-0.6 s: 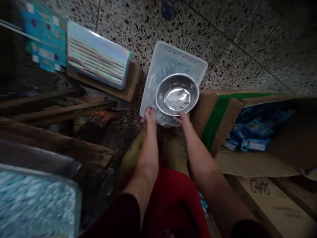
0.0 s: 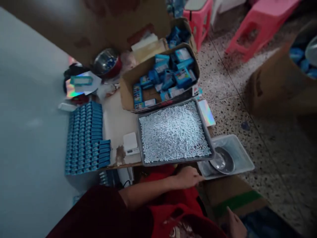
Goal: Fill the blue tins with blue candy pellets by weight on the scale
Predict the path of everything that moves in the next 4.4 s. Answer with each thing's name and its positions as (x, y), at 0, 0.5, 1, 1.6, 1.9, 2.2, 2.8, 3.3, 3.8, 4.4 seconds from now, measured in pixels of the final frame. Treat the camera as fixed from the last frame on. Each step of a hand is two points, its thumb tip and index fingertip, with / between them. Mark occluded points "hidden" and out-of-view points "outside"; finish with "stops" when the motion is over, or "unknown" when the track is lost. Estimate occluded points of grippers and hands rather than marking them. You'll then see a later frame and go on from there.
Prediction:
pair of blue candy tins: (138, 95) (138, 95) (138, 95) (134, 84) (137, 93) (138, 93) (148, 100) (151, 117) (147, 156) (152, 132)
left hand: (206, 182)/(195, 184) (143, 147)/(144, 133) unknown
right hand: (229, 206)/(231, 211) (215, 135)/(236, 125) (150, 104)/(151, 103) (155, 109)/(154, 103) (147, 101)/(153, 97) (143, 88)/(146, 93) (150, 90)/(154, 95) (146, 114)/(154, 114) unknown

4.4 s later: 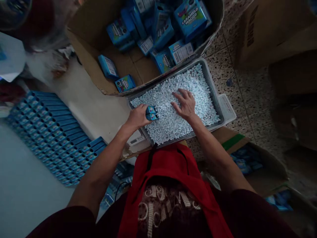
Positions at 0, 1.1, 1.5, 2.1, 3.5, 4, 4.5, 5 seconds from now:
pair of blue candy tins: (152, 114) (157, 111) (149, 112) (152, 110) (146, 112) (158, 114) (159, 113) (155, 113)
left hand: (151, 120)/(149, 111) (163, 118)/(156, 102) (155, 118)/(148, 104) (154, 117)/(149, 106) (153, 118)/(142, 105) (155, 119)/(156, 107) (160, 118)/(153, 103) (156, 118)/(149, 105)
right hand: (170, 102)/(172, 93) (176, 101)/(165, 105) (165, 120)/(155, 113) (154, 98)/(157, 95) (164, 116)/(159, 112) (161, 106)/(161, 108) (183, 83)/(180, 94) (174, 85)/(169, 97)

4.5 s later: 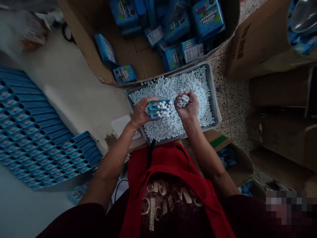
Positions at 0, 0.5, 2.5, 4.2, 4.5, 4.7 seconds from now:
pair of blue candy tins: (159, 110) (154, 109) (83, 88) stops
pair of blue candy tins: (116, 63) (116, 63) (124, 70) (160, 90) (160, 100) (152, 96)
right hand: (193, 83)/(186, 93) (187, 84)/(178, 95) (136, 77)/(133, 66) (164, 96)/(168, 101) (154, 105)/(158, 111) (167, 101)/(164, 99)

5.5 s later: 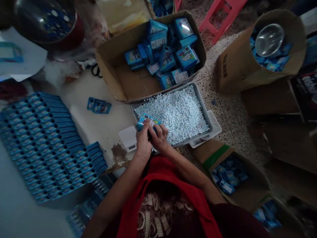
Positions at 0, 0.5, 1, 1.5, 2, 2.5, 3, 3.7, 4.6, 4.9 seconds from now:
pair of blue candy tins: (148, 126) (132, 119) (133, 124) (144, 113) (154, 112) (155, 117) (150, 115) (151, 117) stops
left hand: (147, 119)/(148, 126) (136, 119)/(127, 118) (138, 124)/(129, 122) (146, 120)/(140, 110) (152, 120)/(152, 110) (159, 122)/(155, 109) (155, 122)/(149, 109) (151, 121)/(151, 110) (148, 122)/(151, 115) (155, 123)/(156, 110)
right hand: (150, 134)/(144, 126) (146, 114)/(142, 114) (149, 110)/(145, 106) (159, 113)/(159, 112) (165, 104)/(164, 103) (177, 96)/(170, 100) (169, 100)/(165, 103) (160, 112)/(149, 120) (161, 106)/(163, 108) (181, 99)/(173, 104)

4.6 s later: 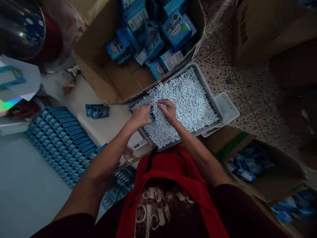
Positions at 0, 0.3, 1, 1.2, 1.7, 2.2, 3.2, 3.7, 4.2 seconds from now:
left hand: (148, 120)/(150, 112) (154, 121)/(152, 107) (154, 119)/(154, 106) (155, 119)/(153, 106) (148, 123)/(144, 111) (151, 120)/(151, 110) (154, 118)/(146, 105) stops
right hand: (156, 103)/(159, 104) (176, 90)/(168, 98) (164, 95)/(159, 103) (152, 105)/(148, 112) (161, 119)/(163, 108) (158, 103)/(160, 103) (227, 126)/(225, 128) (181, 117)/(185, 111) (172, 100)/(172, 104)

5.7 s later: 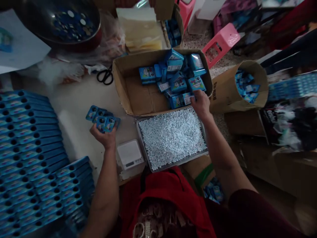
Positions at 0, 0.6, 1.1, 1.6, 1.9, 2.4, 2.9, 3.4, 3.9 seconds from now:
pair of blue candy tins: (106, 124) (112, 119) stops
pair of blue candy tins: (181, 100) (181, 99) (182, 100) (182, 121) (178, 126) (160, 146) (150, 138) (151, 132) (168, 128)
left hand: (117, 123)/(99, 121) (177, 97)/(171, 97) (163, 100)/(159, 96) (176, 129)/(171, 114) (178, 133)/(172, 120) (163, 154)/(154, 141) (149, 145)/(143, 135) (150, 139)/(144, 131) (164, 135)/(164, 124)
right hand: (192, 98)/(191, 94) (188, 101)/(184, 95) (197, 108)/(198, 97) unknown

